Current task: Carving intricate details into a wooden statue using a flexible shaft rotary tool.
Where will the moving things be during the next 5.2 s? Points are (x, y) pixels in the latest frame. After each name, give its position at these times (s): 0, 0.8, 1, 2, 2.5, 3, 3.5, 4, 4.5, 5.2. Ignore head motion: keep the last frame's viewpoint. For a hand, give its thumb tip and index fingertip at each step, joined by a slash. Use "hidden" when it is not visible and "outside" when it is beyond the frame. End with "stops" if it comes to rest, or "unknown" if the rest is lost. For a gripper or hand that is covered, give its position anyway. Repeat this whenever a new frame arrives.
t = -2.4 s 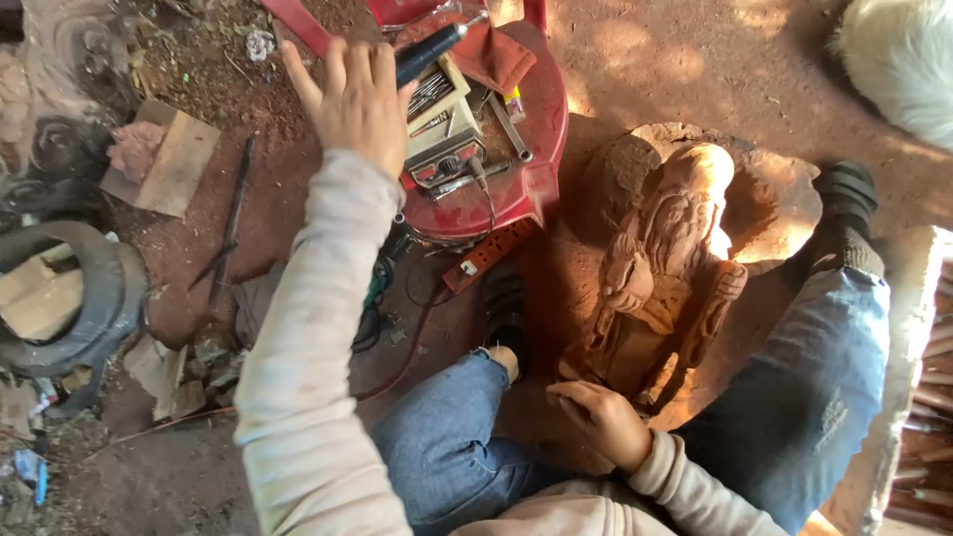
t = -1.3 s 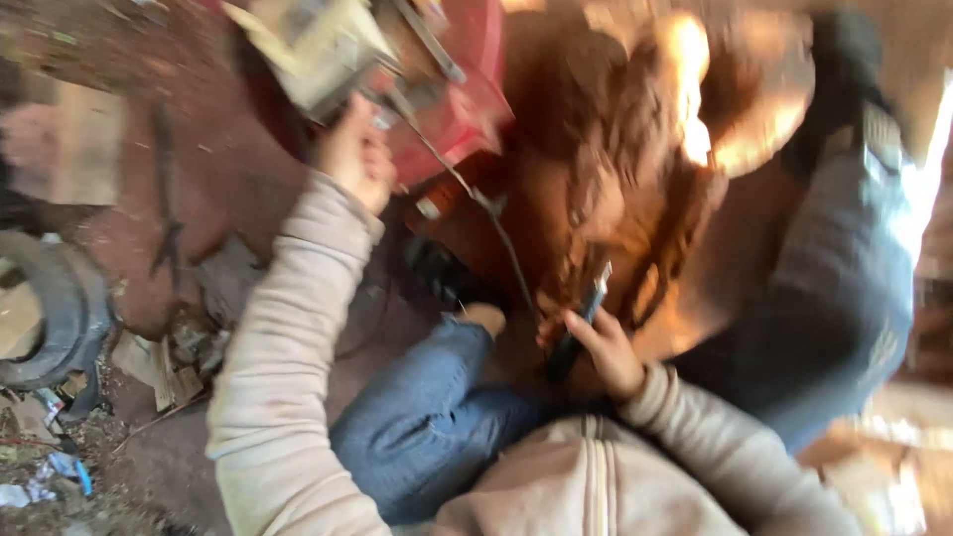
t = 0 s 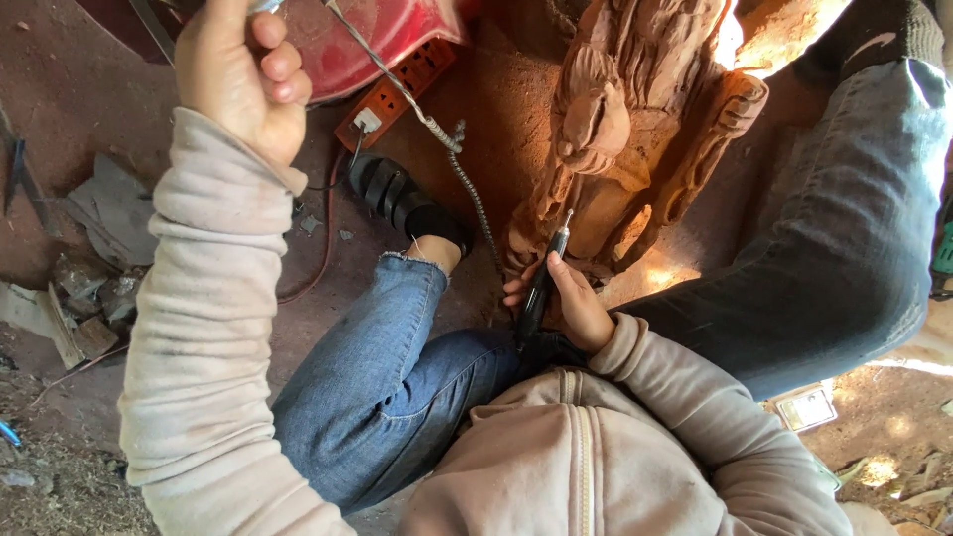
left hand: outside (532, 336)/(530, 273) (531, 328)/(537, 264) (535, 323)/(543, 258) (536, 326)/(543, 262) (535, 328)/(542, 264) (534, 325)/(543, 259) (535, 326)/(542, 261) (534, 338)/(538, 273) (535, 321)/(543, 256)
right hand: (558, 253)/(524, 277) (536, 268)/(536, 270) (558, 245)/(550, 263) (562, 234)/(565, 276) (559, 238)/(560, 278) (558, 242)/(558, 278) (560, 236)/(559, 275) (557, 240)/(561, 278) (557, 252)/(555, 281) (563, 230)/(559, 269)

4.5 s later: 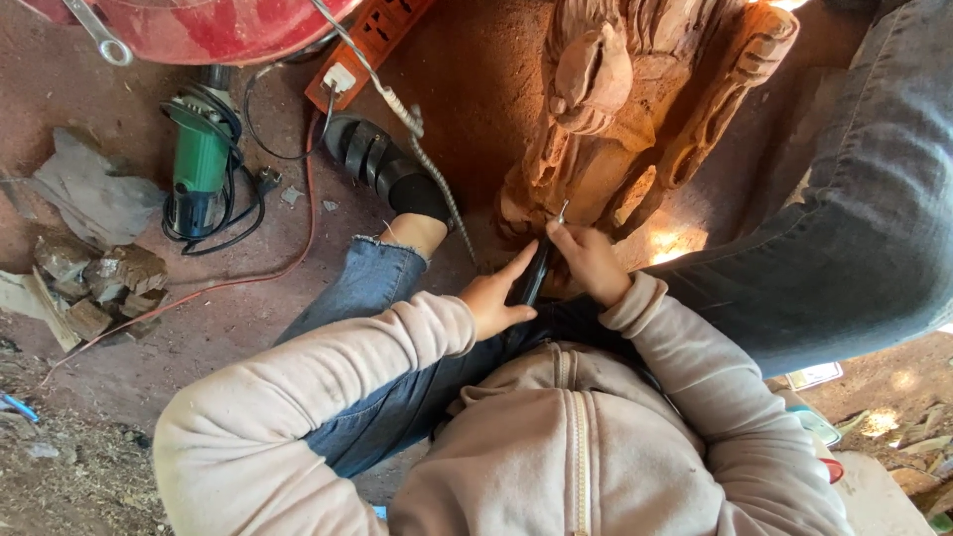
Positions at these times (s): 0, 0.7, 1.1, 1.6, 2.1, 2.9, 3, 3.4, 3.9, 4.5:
black rotary tool handpiece: (535, 266) (540, 250) (556, 226) (556, 230) (558, 230) (561, 225) (556, 233) (555, 238) (548, 253) (550, 240)
left hand: (531, 314)/(535, 244) (532, 297)/(540, 226) (545, 275)/(554, 204) (554, 282)/(556, 208) (557, 280)/(559, 205) (560, 275)/(562, 200) (555, 282)/(557, 209) (557, 286)/(557, 211) (547, 299)/(548, 227) (545, 287)/(549, 214)
right hand: (556, 219)/(554, 250) (561, 197)/(558, 239) (574, 175)/(578, 226) (567, 178)/(584, 232) (572, 175)/(589, 232) (577, 168)/(595, 227) (569, 179)/(591, 234) (566, 184)/(587, 238) (557, 202)/(582, 252) (563, 188)/(575, 239)

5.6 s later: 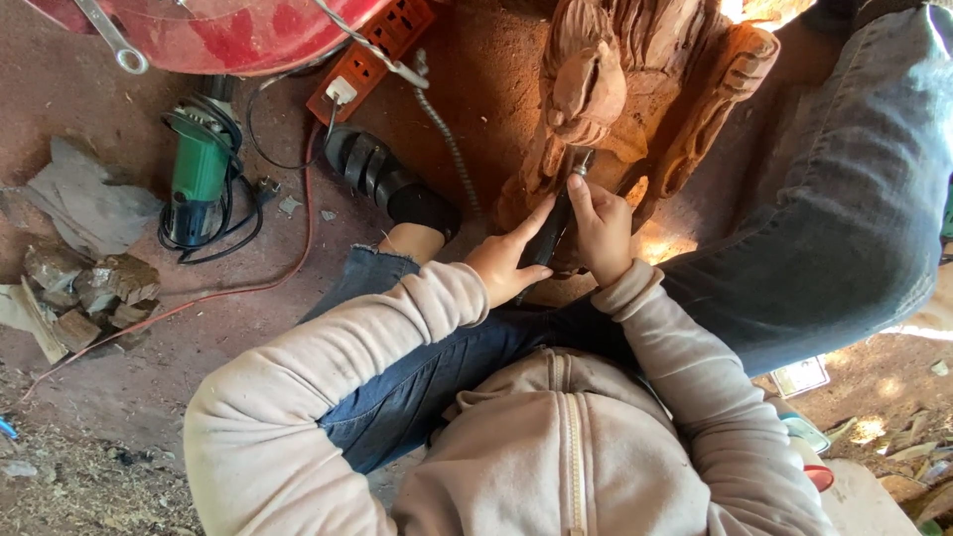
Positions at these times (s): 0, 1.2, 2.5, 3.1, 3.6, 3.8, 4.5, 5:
black rotary tool handpiece: (552, 225) (556, 230) (553, 252) (538, 278) (533, 291) (535, 283) (535, 281) (541, 265)
left hand: (544, 273)/(550, 201) (558, 281)/(557, 205) (556, 298)/(549, 228) (542, 318)/(536, 250) (535, 331)/(527, 267) (539, 322)/(530, 257) (537, 322)/(532, 255) (542, 308)/(539, 238)
right hand: (573, 174)/(581, 228) (574, 177)/(582, 232) (563, 202)/(574, 249) (544, 224)/(564, 271) (533, 240)/(560, 279) (534, 234)/(557, 274) (537, 234)/(558, 275) (551, 213)/(572, 262)

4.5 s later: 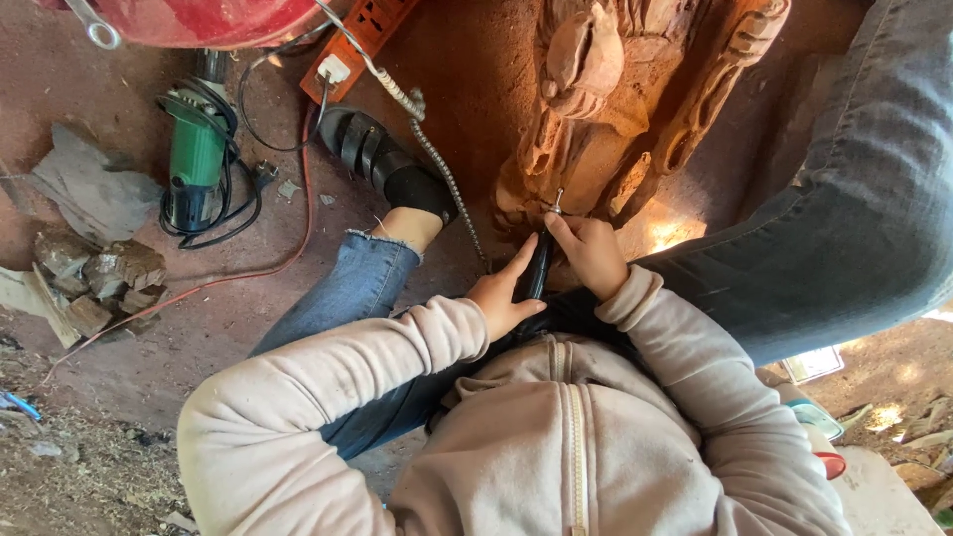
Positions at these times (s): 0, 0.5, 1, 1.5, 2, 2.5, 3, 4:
black rotary tool handpiece: (538, 265) (543, 249) (536, 245) (531, 244) (531, 238) (532, 237) (526, 255) (526, 256)
left hand: (539, 307)/(534, 238) (544, 293)/(541, 220) (530, 287)/(533, 216) (520, 285)/(531, 215) (524, 281)/(532, 210) (523, 279)/(533, 207) (517, 297)/(526, 227) (518, 296)/(523, 228)
right hand: (540, 216)/(561, 259) (553, 193)/(575, 245) (552, 193)/(571, 244) (548, 194)/(563, 242) (553, 187)/(565, 236) (551, 186)/(567, 236) (542, 211)/(552, 249) (540, 208)/(549, 247)

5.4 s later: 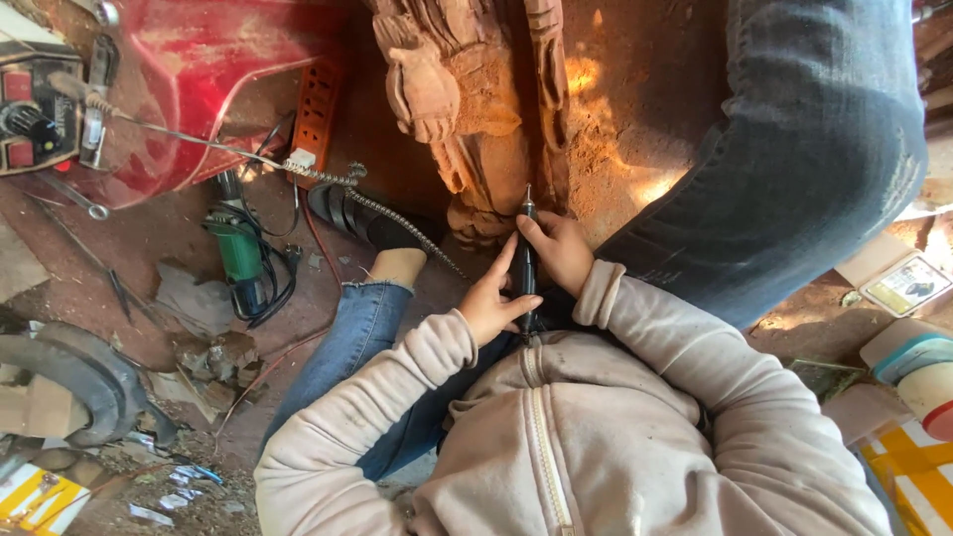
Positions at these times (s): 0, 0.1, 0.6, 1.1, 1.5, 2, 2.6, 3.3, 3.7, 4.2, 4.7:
black rotary tool handpiece: (526, 262) (524, 258) (516, 231) (515, 229) (509, 228) (509, 228) (514, 230) (511, 229) stops
left hand: (535, 300)/(510, 238) (534, 296)/(511, 234) (528, 276)/(501, 207) (529, 265)/(504, 199) (526, 262)/(496, 197) (529, 268)/(501, 201) (539, 271)/(509, 204) (536, 273)/(503, 208) (535, 262)/(500, 198) stops
right hand: (519, 217)/(523, 238) (519, 213)/(524, 237) (512, 187)/(517, 212) (508, 185)/(513, 209) (500, 185)/(507, 211) (497, 183)/(506, 211) (506, 181)/(510, 210) (506, 183)/(511, 212) (498, 182)/(504, 212) stops

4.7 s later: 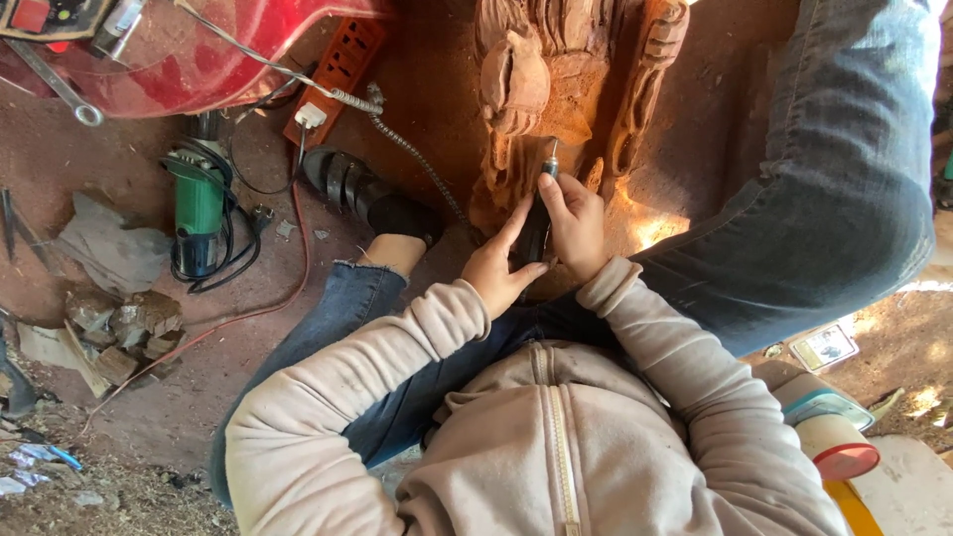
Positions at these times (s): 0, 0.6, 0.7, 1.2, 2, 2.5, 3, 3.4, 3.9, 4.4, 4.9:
black rotary tool handpiece: (538, 222) (532, 224) (538, 226) (530, 243) (522, 250) (523, 247) (524, 249) (524, 254) (524, 265) stops
left hand: (551, 265)/(531, 193) (553, 267)/(528, 197) (552, 268)/(533, 196) (546, 289)/(526, 212) (531, 263)/(516, 221) (533, 270)/(519, 223) (535, 270)/(522, 221) (535, 275)/(521, 228) (531, 278)/(521, 238) stops
right hand: (544, 174)/(542, 209) (537, 178)/(537, 210) (547, 180)/(544, 212) (534, 196)/(535, 226) (516, 201)/(542, 240) (519, 197)/(544, 240) (517, 200)/(541, 242) (515, 204)/(545, 247) (517, 213)/(553, 255) stops

